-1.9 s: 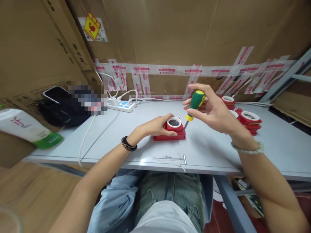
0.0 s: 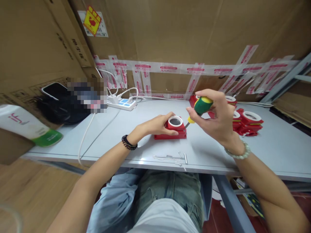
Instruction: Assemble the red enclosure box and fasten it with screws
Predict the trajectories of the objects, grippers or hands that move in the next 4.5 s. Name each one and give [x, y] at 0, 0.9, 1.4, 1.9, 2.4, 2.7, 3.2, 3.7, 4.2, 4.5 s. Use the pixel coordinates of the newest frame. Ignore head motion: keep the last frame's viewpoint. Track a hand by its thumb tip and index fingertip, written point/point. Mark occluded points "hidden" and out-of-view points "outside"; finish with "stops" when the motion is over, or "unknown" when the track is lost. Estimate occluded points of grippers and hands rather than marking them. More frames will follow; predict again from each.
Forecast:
red enclosure box with white ring: [171, 129] [170, 129] [169, 128] [187, 133] stops
green and yellow screwdriver: [197, 111] [185, 126] [208, 109] [207, 97] [190, 98] [188, 99] [183, 101] [178, 101] [180, 101] [180, 102]
small silver screw: [180, 153] [180, 153] [183, 140] [179, 125] [172, 122] [172, 122] [172, 124] hidden hidden hidden
left hand: [179, 135]/[177, 121] [178, 134]/[175, 123] [163, 135]/[163, 121] [182, 140]/[179, 125] [182, 140]/[179, 128] [181, 140]/[177, 128] [181, 139]/[173, 131] stops
right hand: [190, 111]/[197, 96] [177, 123]/[179, 112] [198, 101]/[209, 87] [204, 84]/[213, 73] [186, 90]/[194, 81] [184, 93]/[190, 83] [177, 96]/[183, 86] [170, 97]/[174, 88] [179, 96]/[177, 84] [175, 98]/[177, 85]

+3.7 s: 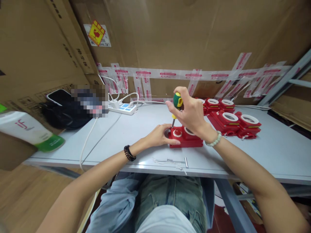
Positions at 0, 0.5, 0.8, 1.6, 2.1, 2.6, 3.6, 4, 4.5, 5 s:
right hand: [170, 103]/[173, 94] [177, 102]/[175, 91] [174, 103]/[176, 91] [173, 109]/[177, 94] [175, 109]/[174, 91] [174, 109]/[173, 91] [173, 110]/[174, 96] [175, 114]/[172, 93] [172, 109]/[173, 92] [173, 106]/[179, 93]

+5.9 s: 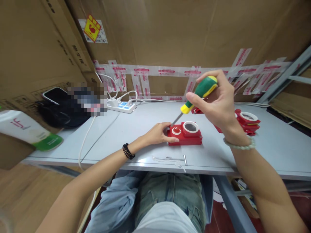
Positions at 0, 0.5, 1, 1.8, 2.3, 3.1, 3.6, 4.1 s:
green and yellow screwdriver: [195, 98] [173, 132] [189, 118] [194, 111] [193, 112] [190, 115] [177, 115] [177, 115]
small silver screw: [169, 157] [169, 157] [172, 146] [172, 138] stops
left hand: [179, 141]/[176, 130] [174, 138]/[175, 133] [178, 142]/[176, 130] stops
right hand: [186, 96]/[195, 86] [165, 135]/[169, 122] [180, 120]/[189, 105] [184, 111]/[194, 99] [184, 113]/[193, 100] [180, 116]/[187, 103] [176, 111]/[169, 103] [172, 112]/[168, 100]

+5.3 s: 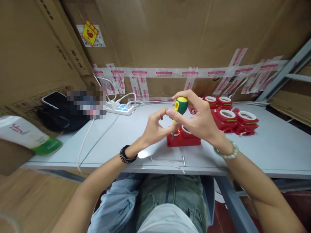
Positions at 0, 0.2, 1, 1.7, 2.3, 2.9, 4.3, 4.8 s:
red enclosure box with white ring: [184, 138] [184, 138] [184, 138] [184, 138] [184, 138] [185, 137] [174, 131] [169, 126]
green and yellow screwdriver: [178, 113] [176, 114] [177, 115] [176, 115] [179, 117] [177, 116] [205, 98] [191, 118]
left hand: [179, 122]/[172, 121] [178, 123]/[176, 121] [179, 128]/[175, 126] [179, 129]/[175, 122] [182, 133]/[178, 121] [180, 145]/[181, 130] [168, 139]/[173, 120] [169, 134]/[169, 114]
right hand: [170, 113]/[173, 100] [172, 114]/[172, 101] [172, 113]/[167, 98] [167, 116]/[173, 102] [169, 116]/[174, 106] [169, 119]/[174, 104] [196, 104]/[197, 97] [184, 122]/[187, 122]

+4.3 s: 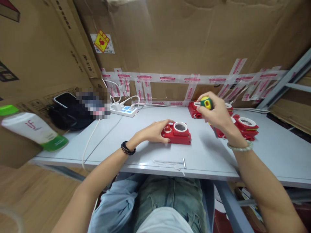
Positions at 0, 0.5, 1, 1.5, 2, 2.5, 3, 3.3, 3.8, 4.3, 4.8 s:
red enclosure box with white ring: [176, 133] [171, 129] [169, 126] [169, 126] [169, 126] [169, 126] [169, 126] [169, 126] [169, 126] [169, 126] [165, 127]
green and yellow screwdriver: [206, 104] [192, 122] [191, 124] [195, 120] [206, 118] [201, 120] [202, 121] [203, 121] [196, 120] [194, 123] [202, 126]
left hand: [170, 141]/[175, 123] [170, 136]/[172, 117] [179, 159]/[180, 157] [185, 163]/[184, 163] [175, 131]/[171, 130] [174, 136]/[168, 131] [174, 135]/[167, 131] [174, 134]/[168, 130] [174, 133]/[170, 127] [172, 132]/[168, 120] [165, 135]/[168, 120]
right hand: [197, 109]/[198, 103] [185, 125]/[188, 126] [184, 129]/[187, 130] [185, 123]/[187, 123] [211, 100]/[209, 111] [209, 105]/[207, 114] [211, 104]/[209, 114] [212, 107]/[211, 116] [196, 112]/[199, 113] [194, 119]/[195, 123] [201, 121]/[205, 126]

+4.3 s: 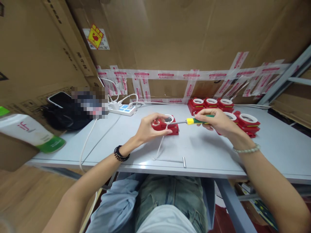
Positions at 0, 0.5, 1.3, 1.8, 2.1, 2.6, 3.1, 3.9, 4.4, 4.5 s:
red enclosure box with white ring: [166, 126] [164, 126] [160, 122] [159, 123] [159, 127] [158, 128] stops
green and yellow screwdriver: [194, 121] [202, 124] [199, 122] [197, 124] [192, 130] [189, 131] stops
left hand: [171, 130]/[167, 118] [164, 133]/[167, 118] [159, 129]/[160, 112] [159, 130]/[161, 113] [158, 134]/[162, 118] [166, 135]/[170, 131] [166, 135]/[168, 135] stops
right hand: [194, 116]/[196, 120] [202, 119]/[205, 123] [199, 118]/[202, 122] [198, 119]/[200, 123] [194, 130]/[198, 125] [194, 133]/[194, 130] [190, 127]/[197, 127] [190, 126]/[199, 131] stops

